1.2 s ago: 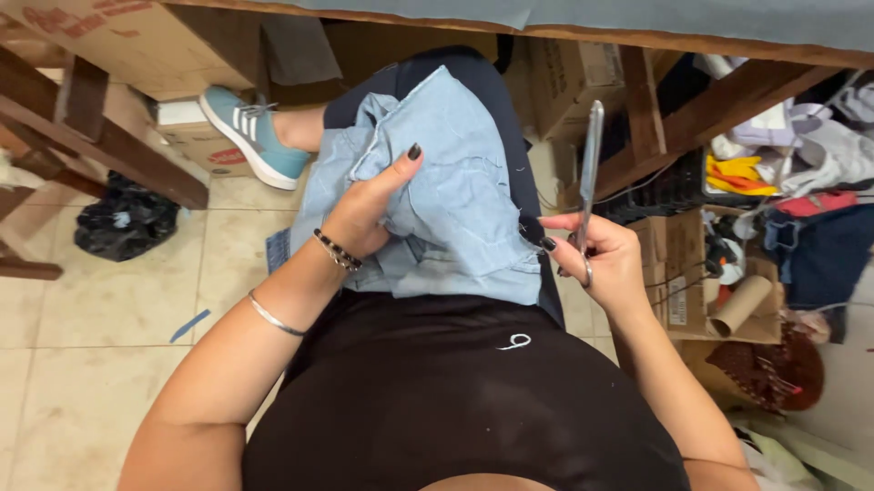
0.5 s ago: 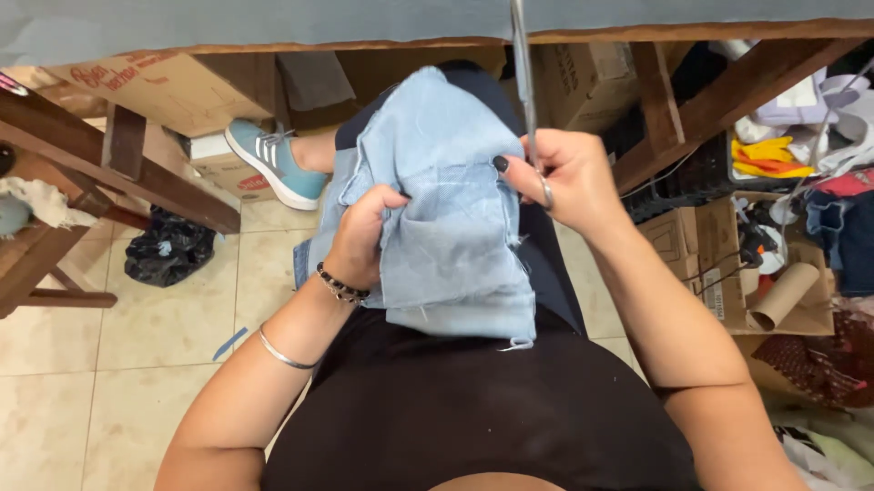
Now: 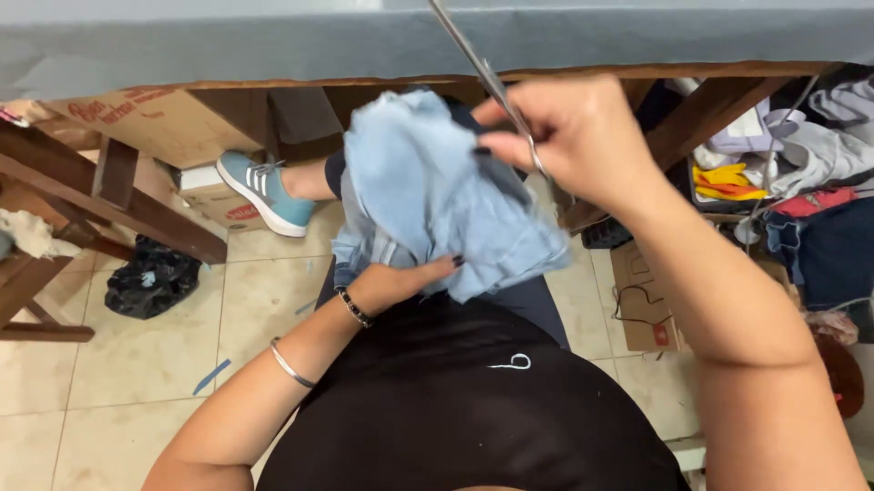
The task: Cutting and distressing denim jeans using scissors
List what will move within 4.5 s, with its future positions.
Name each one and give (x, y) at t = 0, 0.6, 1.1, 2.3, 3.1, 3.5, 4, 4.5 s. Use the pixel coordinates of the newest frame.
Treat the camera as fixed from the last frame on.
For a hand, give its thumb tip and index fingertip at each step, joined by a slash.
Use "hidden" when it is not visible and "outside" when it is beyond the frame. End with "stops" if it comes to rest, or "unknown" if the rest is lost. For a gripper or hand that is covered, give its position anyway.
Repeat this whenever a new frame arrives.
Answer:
metal scissors: (494, 89) (587, 235) (576, 256) (586, 326) (581, 328) (579, 328) (579, 326) (598, 248)
left hand: (462, 257)/(450, 229) (390, 309)/(392, 300) (490, 236)/(500, 228) (510, 284)/(514, 286) stops
right hand: (478, 146)/(484, 131) (550, 270)/(556, 252) (543, 289)/(549, 280) (644, 385)/(605, 373) (631, 390)/(606, 377) (622, 389)/(607, 374) (612, 388)/(608, 370) (563, 294)/(566, 268)

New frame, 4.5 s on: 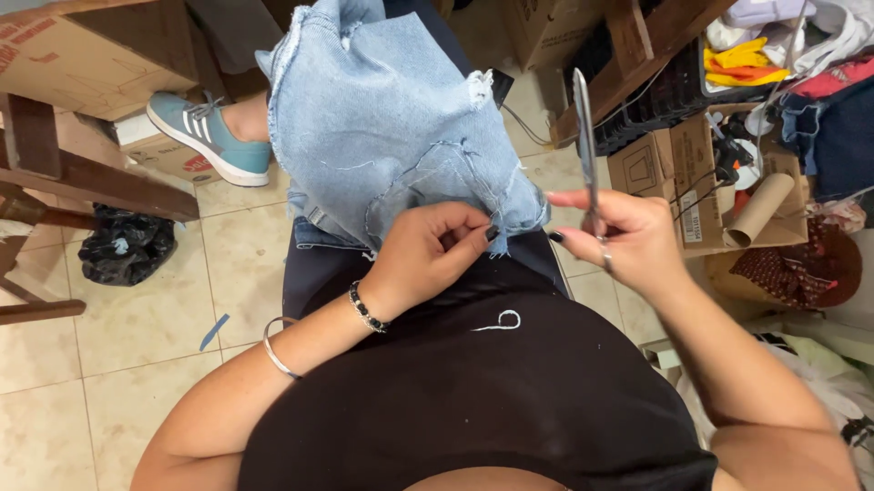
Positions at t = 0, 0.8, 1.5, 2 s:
light blue denim jeans: (396, 130) (388, 128) (384, 133) (378, 140)
metal scissors: (591, 175) (532, 194) (611, 243) (583, 265)
right hand: (551, 233)/(554, 202) (509, 222)/(516, 215) (600, 309)/(610, 297) (584, 316)/(605, 310)

